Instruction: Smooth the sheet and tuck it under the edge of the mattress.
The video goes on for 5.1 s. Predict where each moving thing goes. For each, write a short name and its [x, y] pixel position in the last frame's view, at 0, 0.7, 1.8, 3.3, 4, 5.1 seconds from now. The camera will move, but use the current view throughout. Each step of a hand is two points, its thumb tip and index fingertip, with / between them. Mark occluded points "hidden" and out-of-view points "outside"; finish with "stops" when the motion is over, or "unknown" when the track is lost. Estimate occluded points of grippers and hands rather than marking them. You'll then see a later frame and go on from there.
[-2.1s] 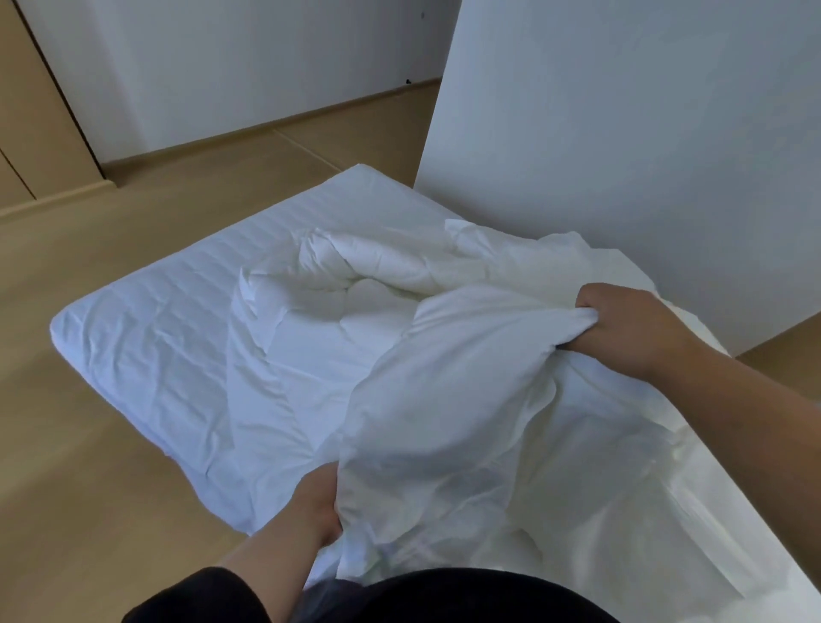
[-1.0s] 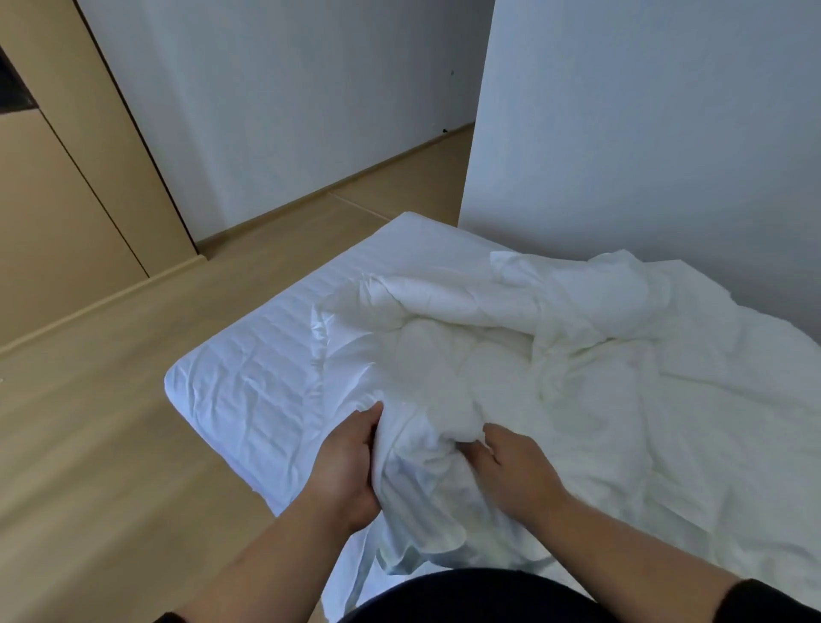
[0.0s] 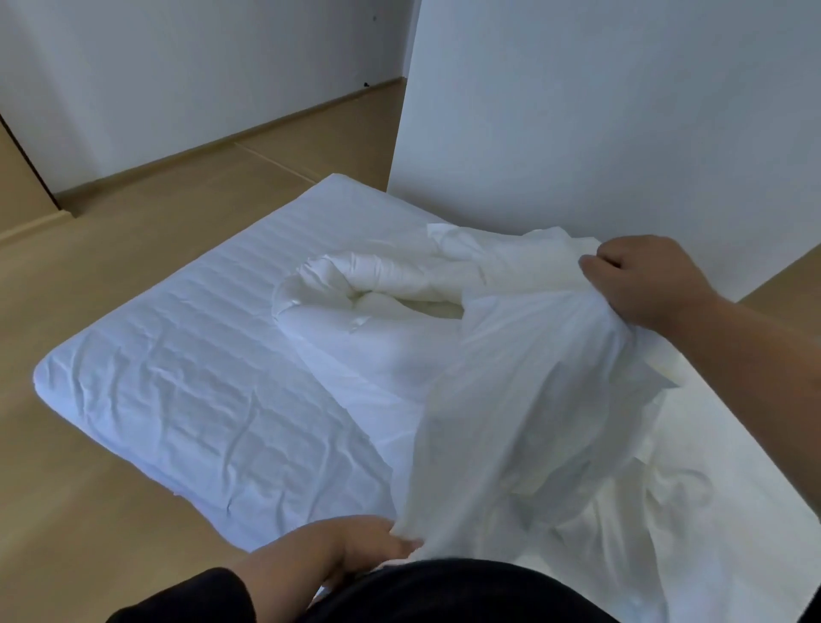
white duvet with loose cover: [526, 398] [534, 399] [555, 397] [555, 379] [550, 394] [558, 393]
left hand: [433, 539]/[421, 547] [424, 506]/[432, 521] [403, 382]/[442, 392] [488, 394]/[508, 384] [443, 379]/[458, 359] [480, 388]/[463, 366]
right hand: [586, 255]/[626, 281] [583, 259]/[617, 278] [497, 442]/[503, 449] [554, 342]/[536, 356] [504, 421]/[499, 391] [533, 453]/[524, 466]

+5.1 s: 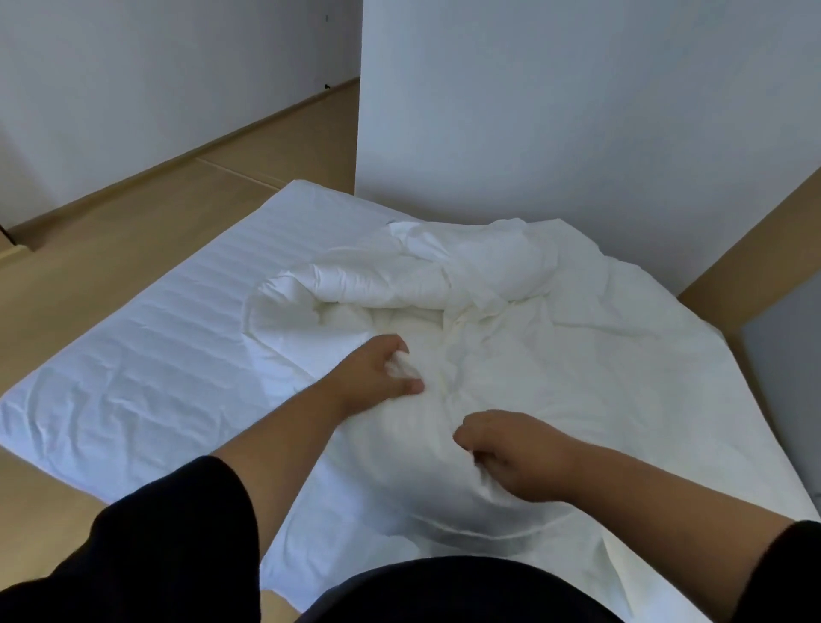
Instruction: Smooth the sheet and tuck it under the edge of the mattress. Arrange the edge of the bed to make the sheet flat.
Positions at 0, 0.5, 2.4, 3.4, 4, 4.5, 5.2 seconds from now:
white duvet with loose cover: [500, 385] [484, 371] [451, 377] [512, 453] [453, 275] stops
left hand: [424, 388]/[407, 367] [327, 408]/[302, 444] [374, 478]/[380, 470] [365, 596]/[391, 578] outside outside outside
right hand: [479, 449]/[469, 464] [485, 390]/[476, 399] [374, 446]/[394, 442] outside/[377, 619] outside outside outside

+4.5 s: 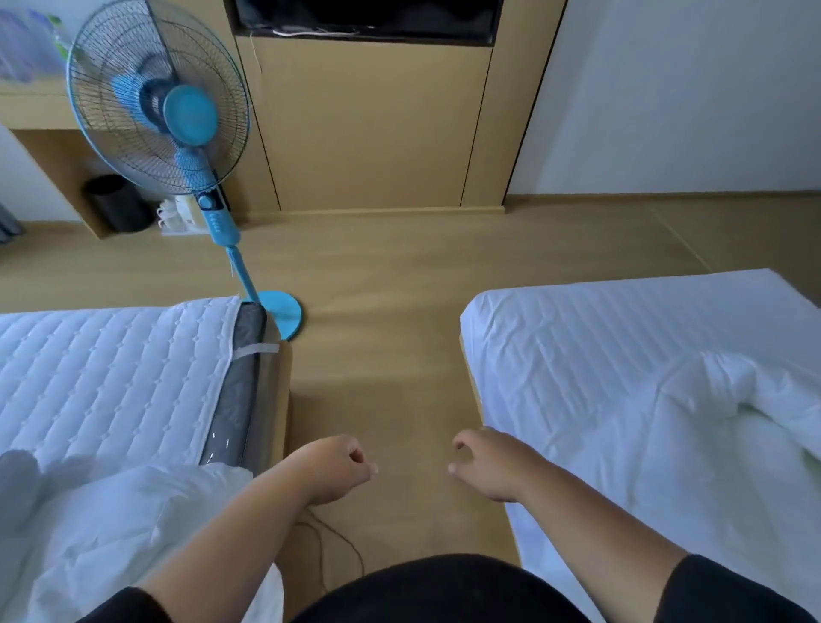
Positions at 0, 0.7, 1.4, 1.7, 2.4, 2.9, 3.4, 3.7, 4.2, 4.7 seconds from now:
left hand: [377, 466]/[365, 463] [418, 227]/[406, 235] [437, 130]/[431, 136] [486, 112]/[481, 118] [596, 91]/[591, 97] [698, 97]/[694, 103] [814, 118]/[810, 123] outside outside outside
right hand: [449, 461]/[452, 439] [487, 220]/[491, 228] [497, 153]/[503, 162] [531, 143]/[538, 153] [635, 117]/[639, 127] [718, 120]/[719, 134] outside outside outside outside

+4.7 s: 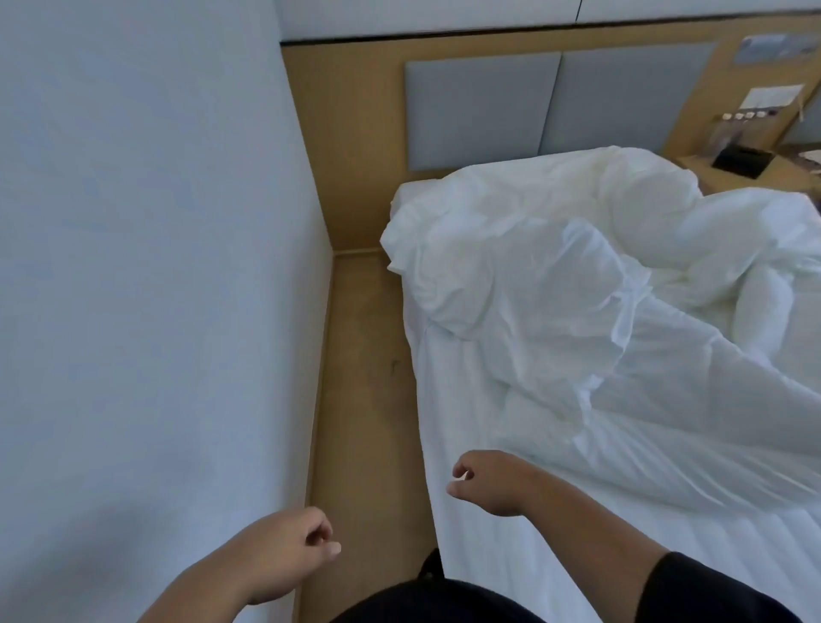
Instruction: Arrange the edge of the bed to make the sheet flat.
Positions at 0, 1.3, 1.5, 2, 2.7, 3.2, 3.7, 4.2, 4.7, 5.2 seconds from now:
white duvet with loose cover: [603, 308] [596, 230] [576, 228] [567, 225] [618, 236] [642, 236] [647, 264] [614, 302] [606, 269] [595, 280]
left hand: [343, 537]/[335, 543] [571, 243]/[583, 237] [529, 255]/[533, 263] [489, 256]/[493, 266] [618, 285]/[620, 296] [684, 256]/[686, 260] [570, 335]/[598, 315] [549, 321]/[550, 326] [545, 222]/[554, 249] [538, 230]/[547, 238]
right hand: [449, 481]/[455, 472] [556, 286]/[555, 296] [572, 285]/[570, 290] [602, 265]/[637, 288] [577, 275]/[573, 293] [800, 299]/[792, 313] [633, 424]/[626, 440] [549, 400]/[542, 437] [555, 377]/[547, 384] [587, 383]/[597, 377]

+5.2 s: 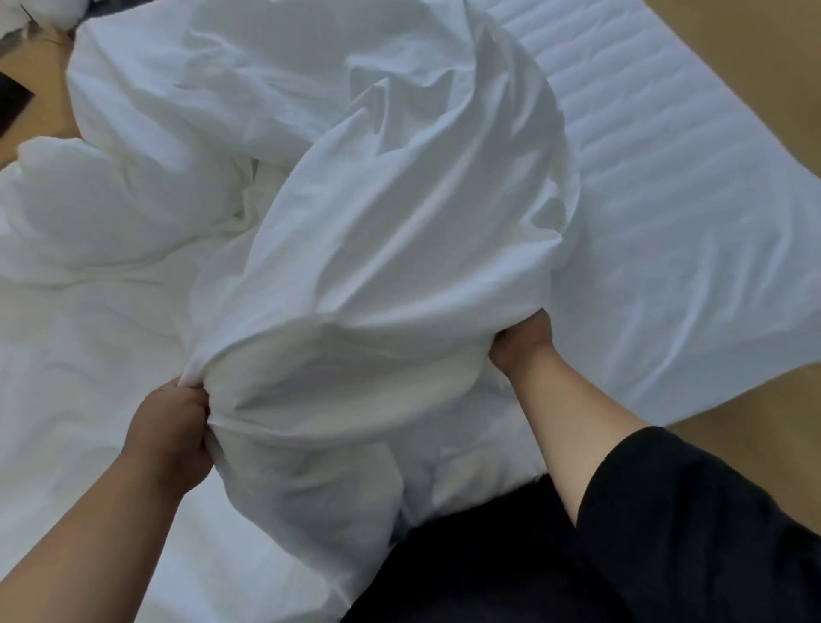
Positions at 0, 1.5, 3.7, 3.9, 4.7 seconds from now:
white duvet with loose cover: [308, 283] [151, 69] [252, 190] [261, 162] [392, 128]
left hand: [212, 403]/[233, 380] [513, 29]/outside [544, 242]/[541, 240] [543, 217]/[543, 209] [471, 255]/[485, 257]

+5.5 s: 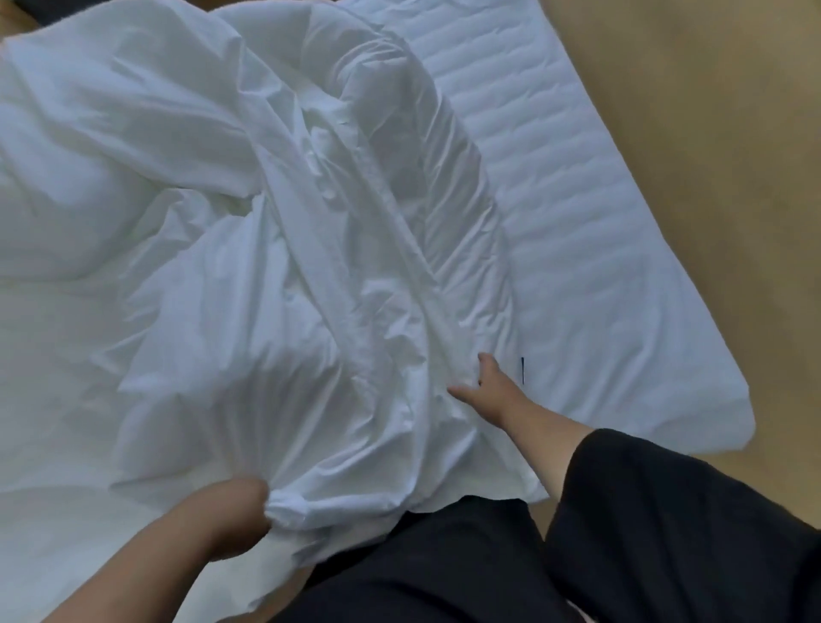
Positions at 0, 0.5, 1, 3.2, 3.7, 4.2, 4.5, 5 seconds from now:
white duvet with loose cover: [257, 283] [232, 292] [173, 334] hidden outside outside outside outside
left hand: [259, 511]/[262, 514] [308, 384]/[314, 374] [221, 496]/[271, 466] unknown
right hand: [451, 385]/[479, 359] [302, 560]/[299, 524] [335, 418]/[338, 394] unknown

